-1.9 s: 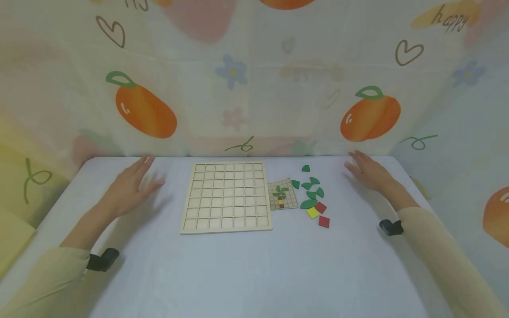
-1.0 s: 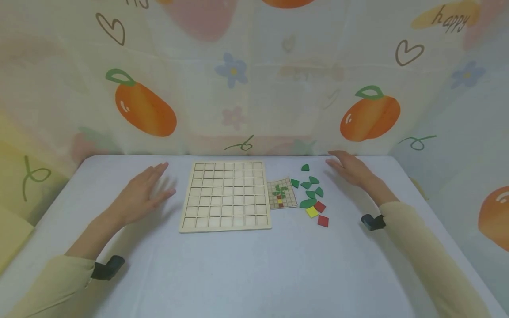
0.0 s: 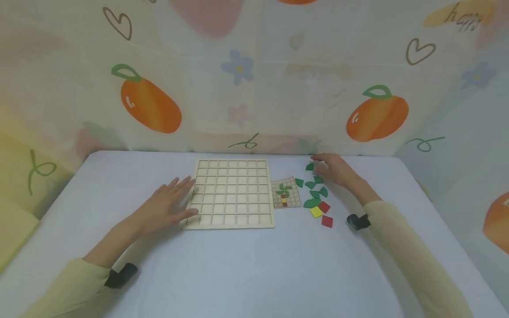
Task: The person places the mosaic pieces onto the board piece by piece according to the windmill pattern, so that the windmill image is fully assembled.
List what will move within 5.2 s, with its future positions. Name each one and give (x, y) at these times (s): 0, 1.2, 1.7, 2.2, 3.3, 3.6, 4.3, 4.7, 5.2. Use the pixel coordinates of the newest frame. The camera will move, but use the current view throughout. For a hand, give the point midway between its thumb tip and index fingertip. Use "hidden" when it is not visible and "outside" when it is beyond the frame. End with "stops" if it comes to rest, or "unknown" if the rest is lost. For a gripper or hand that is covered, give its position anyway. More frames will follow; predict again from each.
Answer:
green quarter-circle mosaic piece: (310, 167) (310, 169) (310, 169) (302, 166) (272, 164) (261, 168) (244, 172) (241, 170) (234, 172)
right hand: (307, 165) (306, 169) (305, 168) (297, 165) (267, 162) (256, 165) (238, 168) (237, 167) (230, 168)

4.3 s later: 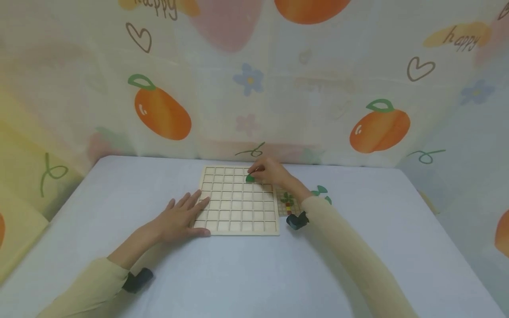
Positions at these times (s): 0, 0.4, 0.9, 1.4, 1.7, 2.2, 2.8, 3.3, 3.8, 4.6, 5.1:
green quarter-circle mosaic piece: (250, 178) (247, 177) (240, 178) stops
right hand: (245, 175) (243, 174) (236, 174) (234, 175) (235, 178) (242, 169) (270, 162) (291, 168) (305, 175) (297, 186) (294, 190)

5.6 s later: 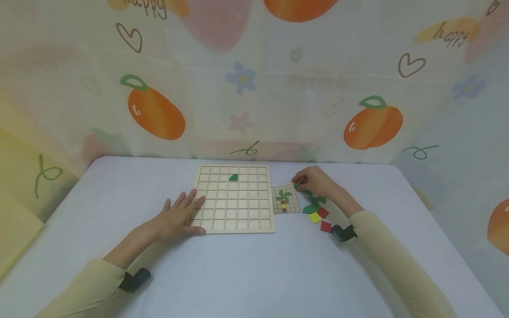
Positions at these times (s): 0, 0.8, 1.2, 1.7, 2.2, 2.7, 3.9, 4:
green quarter-circle mosaic piece: (297, 186) (297, 178) (285, 179) (264, 178) (247, 180) (235, 184) stops
right hand: (289, 185) (289, 176) (277, 175) (257, 175) (240, 177) (229, 180) stops

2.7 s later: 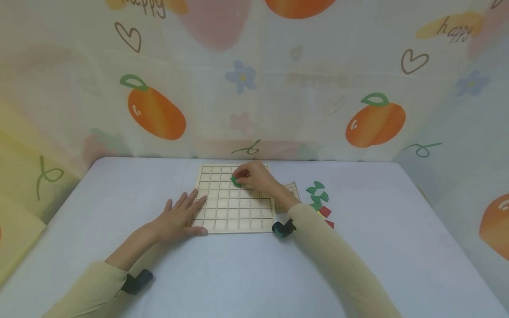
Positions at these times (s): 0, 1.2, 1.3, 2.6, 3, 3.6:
right hand: (230, 179) (231, 182) (231, 182) (237, 174) (253, 171) (279, 171)

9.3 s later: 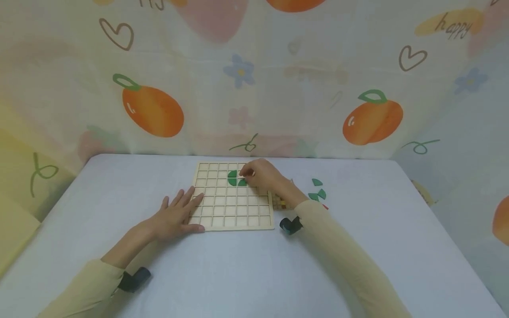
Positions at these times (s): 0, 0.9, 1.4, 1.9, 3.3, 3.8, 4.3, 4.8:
green quarter-circle mosaic piece: (317, 182) (317, 182) (317, 182) (317, 182) (319, 183) (316, 182) (307, 177) (297, 178)
right hand: (239, 177) (269, 174) (285, 173) (303, 176) (311, 181) (309, 178) (301, 174) (290, 175)

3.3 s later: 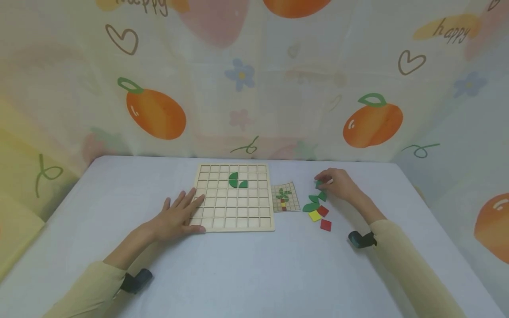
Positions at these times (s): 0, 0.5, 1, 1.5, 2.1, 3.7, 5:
green quarter-circle mosaic piece: (319, 185) (316, 184) (308, 179) (298, 180) (288, 176) (252, 184) (253, 184)
right hand: (311, 183) (309, 180) (301, 176) (291, 177) (280, 174) (245, 181) (262, 173)

